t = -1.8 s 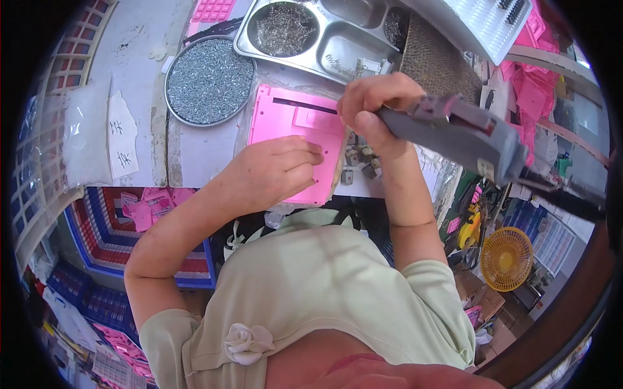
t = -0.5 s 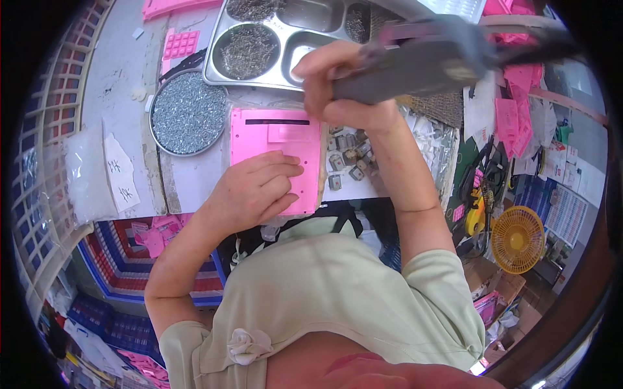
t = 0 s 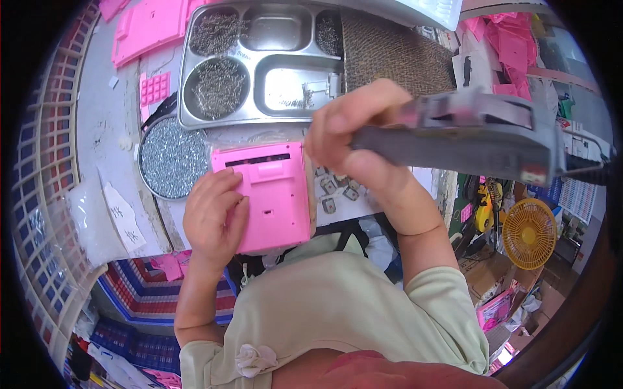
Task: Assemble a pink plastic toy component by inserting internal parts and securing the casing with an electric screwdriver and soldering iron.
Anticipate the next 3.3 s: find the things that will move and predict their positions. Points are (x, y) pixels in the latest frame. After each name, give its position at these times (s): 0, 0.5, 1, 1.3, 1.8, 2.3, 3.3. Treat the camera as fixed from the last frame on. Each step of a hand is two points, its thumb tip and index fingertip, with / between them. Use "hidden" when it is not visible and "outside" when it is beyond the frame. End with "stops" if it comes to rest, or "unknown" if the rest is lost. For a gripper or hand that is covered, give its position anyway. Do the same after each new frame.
gray electric screwdriver: (453, 139) (393, 169) (285, 288) (240, 285) (394, 234) (474, 81) hidden
left hand: (248, 201)/(242, 199) (252, 194)/(246, 198) (252, 203)/(248, 199) (243, 205)/(241, 201) (258, 199)/(259, 191) (240, 180)/(233, 178) (230, 157)/(225, 153)
right hand: (344, 167)/(335, 120) (282, 177)/(295, 156) (257, 307)/(235, 256) (245, 300)/(210, 253) (338, 272)/(311, 210) (399, 87)/(402, 29) (253, 176)/(256, 158)

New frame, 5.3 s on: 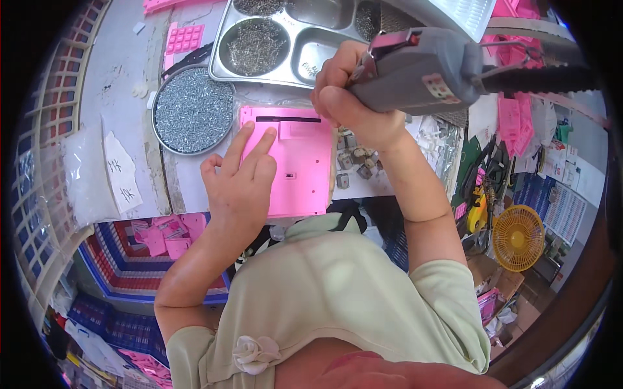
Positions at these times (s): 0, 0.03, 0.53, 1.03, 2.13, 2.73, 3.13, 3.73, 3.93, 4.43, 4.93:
gray electric screwdriver: (414, 76) (414, 76) (446, 184) (350, 130) (325, 59) (307, 129) (314, 245) (287, 234) (302, 221) (285, 285) (310, 274)
closed pink toy casing: (286, 161) (286, 162) (290, 162) (290, 162) (288, 162) (278, 168) (262, 172) (262, 172) (262, 172) (262, 172) (269, 163)
left hand: (262, 169)/(263, 172) (263, 169)/(263, 172) (272, 166)/(270, 163) (252, 149)/(244, 138) (272, 190)/(264, 186) (269, 186)/(260, 185) (261, 191)/(253, 191) (202, 192)/(203, 206) (220, 191)/(215, 201) (244, 201)/(241, 202) (249, 210)/(252, 194)
right hand: (316, 95)/(341, 94) (316, 96)/(340, 93) (395, 252)/(370, 175) (283, 171)/(290, 122) (232, 98)/(251, 83) (219, 171)/(237, 134) (281, 278)/(272, 216) (224, 252)/(236, 207) (222, 234)/(233, 217) (250, 290)/(238, 255) (254, 283)/(252, 252)

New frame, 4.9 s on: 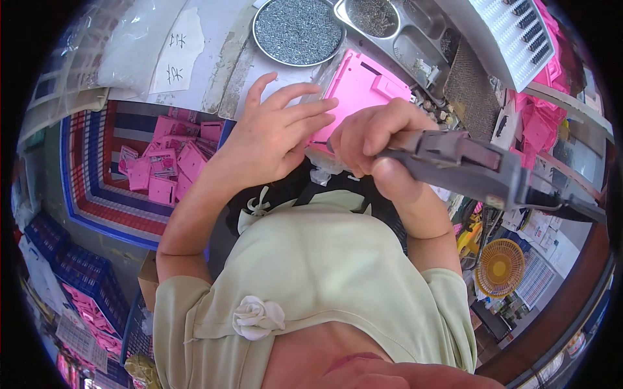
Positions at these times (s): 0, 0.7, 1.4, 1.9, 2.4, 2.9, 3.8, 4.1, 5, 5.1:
gray electric screwdriver: (448, 165) (539, 156) (486, 175) (537, 154) (524, 133) (532, 126) (529, 124) (515, 82) stops
closed pink toy casing: (357, 102) (372, 114) (369, 117) (149, 172) hidden hidden hidden hidden hidden hidden
left hand: (305, 143)/(322, 125) (333, 127)/(358, 117) (372, 122)/(386, 99) (146, 182)/(150, 174) outside unknown
right hand: (371, 173)/(373, 144) (494, 132)/(503, 113) (431, 151)/(441, 148) (510, 134)/(513, 123) (495, 115)/(504, 103) (503, 110)/(508, 98) (501, 112)/(517, 102) (492, 117)/(513, 100) (375, 123)/(390, 111) (376, 120)/(391, 107)

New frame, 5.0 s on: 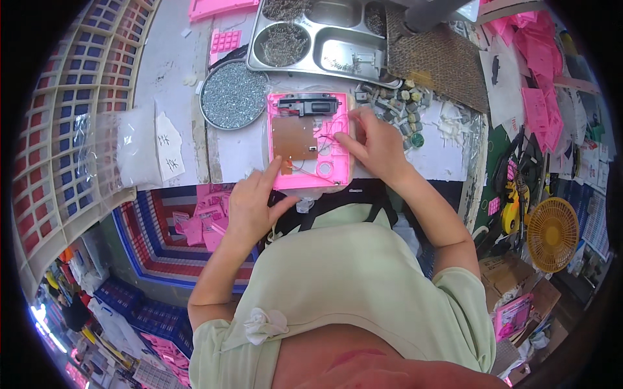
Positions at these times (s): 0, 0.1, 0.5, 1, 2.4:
open pink toy casing with circuit board: (309, 139) (309, 138) (318, 125) stops
left hand: (288, 192)/(279, 156) (288, 190)/(279, 152) (296, 176)/(290, 139) (302, 174)/(296, 142) (300, 202)/(295, 201)
right hand: (338, 137)/(351, 118) (339, 133)/(350, 114) (362, 123)/(364, 121) (350, 155)/(361, 152) (299, 183)/(294, 169)

